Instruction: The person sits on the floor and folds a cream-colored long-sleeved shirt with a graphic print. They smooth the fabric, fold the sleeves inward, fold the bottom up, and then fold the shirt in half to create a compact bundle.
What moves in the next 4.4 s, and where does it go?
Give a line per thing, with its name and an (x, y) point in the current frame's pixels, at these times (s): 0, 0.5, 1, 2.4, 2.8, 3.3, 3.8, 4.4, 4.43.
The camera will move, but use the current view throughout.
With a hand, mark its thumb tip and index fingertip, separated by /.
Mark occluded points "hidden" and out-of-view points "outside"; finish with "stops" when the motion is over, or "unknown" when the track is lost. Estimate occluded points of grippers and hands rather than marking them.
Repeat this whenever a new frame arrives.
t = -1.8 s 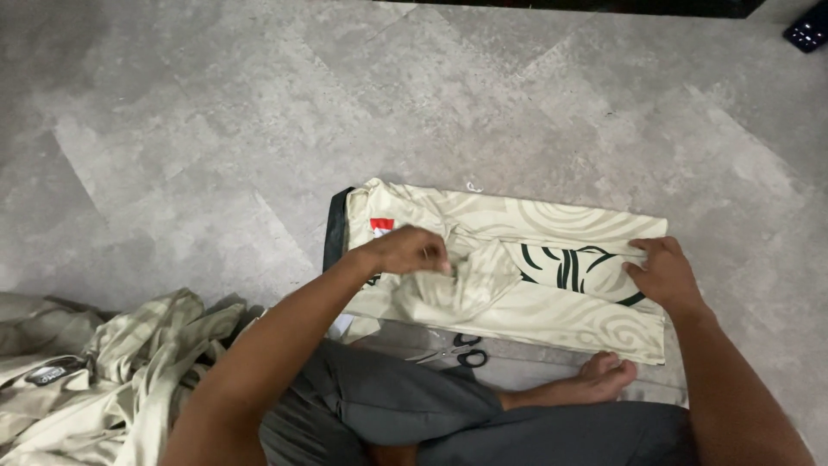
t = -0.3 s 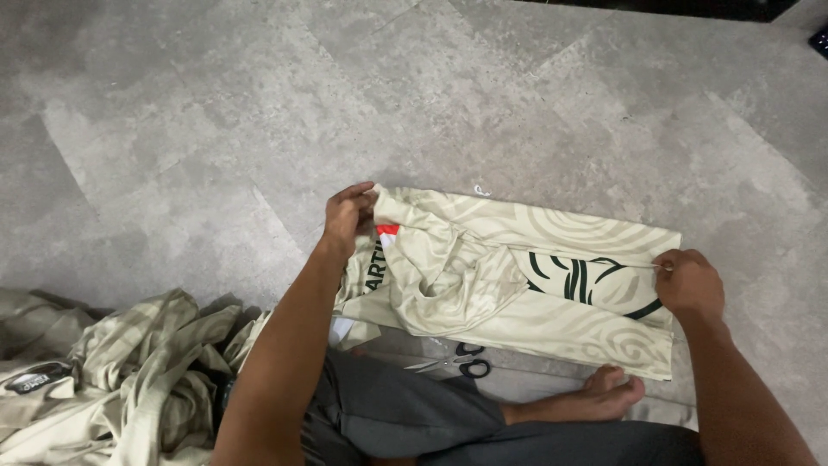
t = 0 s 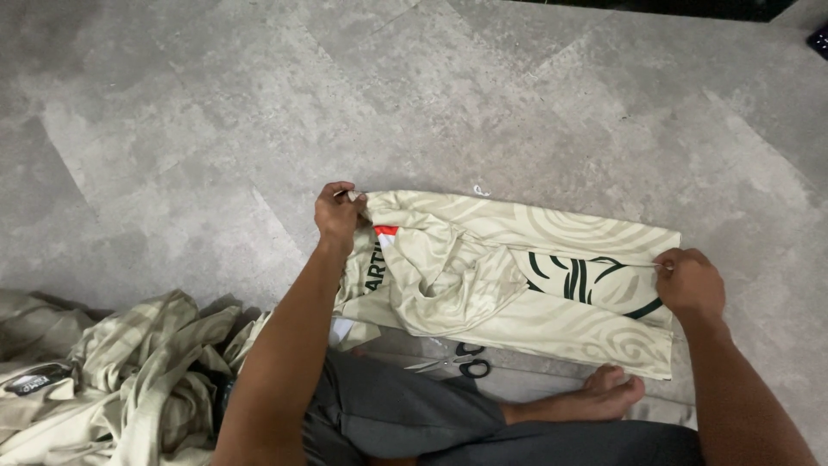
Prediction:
left hand: (363, 196)/(353, 189) (356, 193)/(351, 185) (357, 190)/(353, 172) (370, 178)/(359, 164) (428, 229)/(416, 193) (420, 219)/(378, 181) (424, 227)/(381, 182) stops
right hand: (662, 268)/(659, 261) (671, 260)/(679, 246) (679, 243)/(694, 230) (663, 253)/(670, 235) (598, 250)/(602, 218) (609, 245)/(632, 219) (608, 247)/(642, 219) (622, 261)/(643, 233) (621, 260)/(642, 233)

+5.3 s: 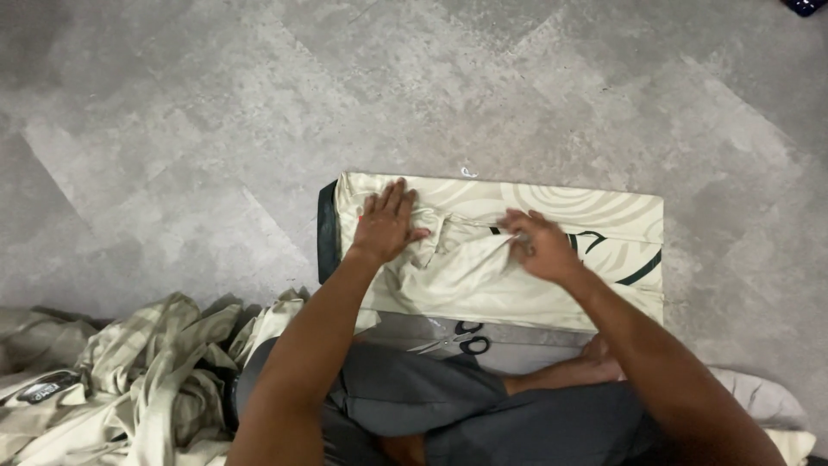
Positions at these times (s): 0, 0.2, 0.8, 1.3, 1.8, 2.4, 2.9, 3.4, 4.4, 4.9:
left hand: (429, 235)/(413, 194) (412, 206)/(396, 191) (392, 195)/(382, 195) (369, 197)/(374, 179) (353, 196)/(361, 179) (350, 184)/(360, 182) (366, 184)/(365, 180) (367, 186)/(360, 183) (416, 212)/(382, 169) (415, 210)/(382, 169)
right hand: (511, 248)/(509, 236) (563, 216)/(561, 209) (634, 220)/(632, 218) (671, 224)/(681, 208) (659, 226)/(659, 207) (656, 221)/(662, 202) (662, 227)/(656, 215) (660, 233)/(657, 215) (588, 222)/(609, 197) (603, 223)/(634, 196)

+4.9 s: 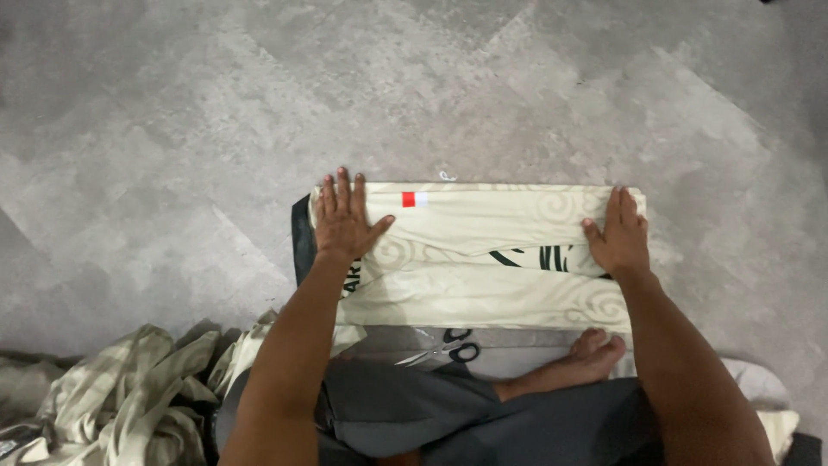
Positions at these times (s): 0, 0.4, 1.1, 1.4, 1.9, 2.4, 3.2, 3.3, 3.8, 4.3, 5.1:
cream long-sleeved shirt with dark collar and graphic print: (471, 256) (461, 252) (456, 250) (462, 251) (470, 250) (473, 249) (470, 239) (478, 236) stops
left hand: (395, 219)/(359, 178) (377, 212)/(329, 165) (583, 229)/(618, 210) (603, 216)/(630, 202) (628, 215)/(637, 206) (477, 258)/(475, 246) (351, 270)/(348, 260) (352, 275)/(345, 262) (330, 281)/(327, 284) (359, 314)/(335, 285) (328, 275)/(329, 269)
right hand: (586, 220)/(615, 191) (637, 235)/(646, 214) (624, 299)/(634, 285) (641, 284)/(642, 283) (647, 287)/(646, 289) (634, 285)/(632, 283) (575, 309)/(575, 258) (587, 306)/(589, 254) (575, 278)/(579, 244) (572, 276)/(576, 248) (578, 272)/(581, 254)

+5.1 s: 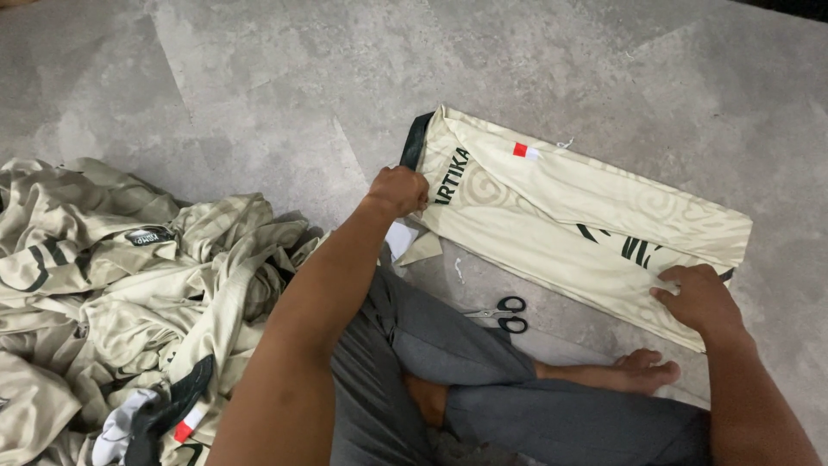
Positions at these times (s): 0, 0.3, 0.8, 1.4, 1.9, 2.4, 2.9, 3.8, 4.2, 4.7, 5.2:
cream long-sleeved shirt with dark collar and graphic print: (569, 224) (570, 224) (571, 224) (568, 223) (567, 225) (567, 223) (567, 224) (568, 227) (572, 243) (577, 238) (575, 233)
left hand: (418, 209)/(419, 205) (421, 215)/(420, 210) (414, 212)/(417, 206) (441, 227)/(429, 216) (445, 232)/(437, 215) (439, 225)/(422, 213) (419, 185)/(409, 193) (415, 203)/(393, 185) (418, 197)/(393, 199) (466, 172)/(449, 157) (470, 149)/(454, 149)
right hand: (653, 291)/(661, 276) (658, 284)/(665, 280) (657, 289)/(668, 281) (654, 284)/(669, 279) (664, 295)/(682, 285) (688, 305)/(735, 291) (689, 310)/(718, 319) (695, 312)/(712, 323) (702, 322)/(732, 326) (720, 273)/(739, 273) (731, 267)/(742, 274)

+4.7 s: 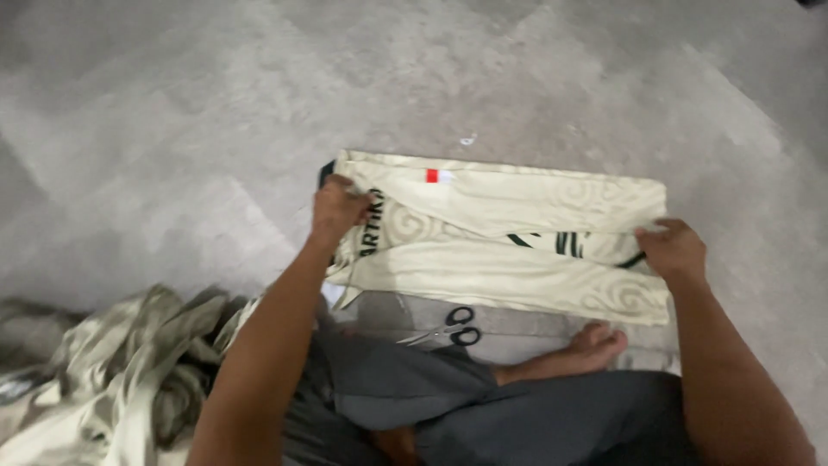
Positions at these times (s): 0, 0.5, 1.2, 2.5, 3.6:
left hand: (372, 198)/(352, 188) (370, 175)/(355, 177) (364, 158)/(365, 171) (415, 187)/(401, 149) (498, 224)/(502, 174)
right hand: (638, 231)/(656, 224) (648, 220)/(660, 223) (651, 224)/(657, 226) (567, 202)/(581, 176) (678, 278)/(683, 264)

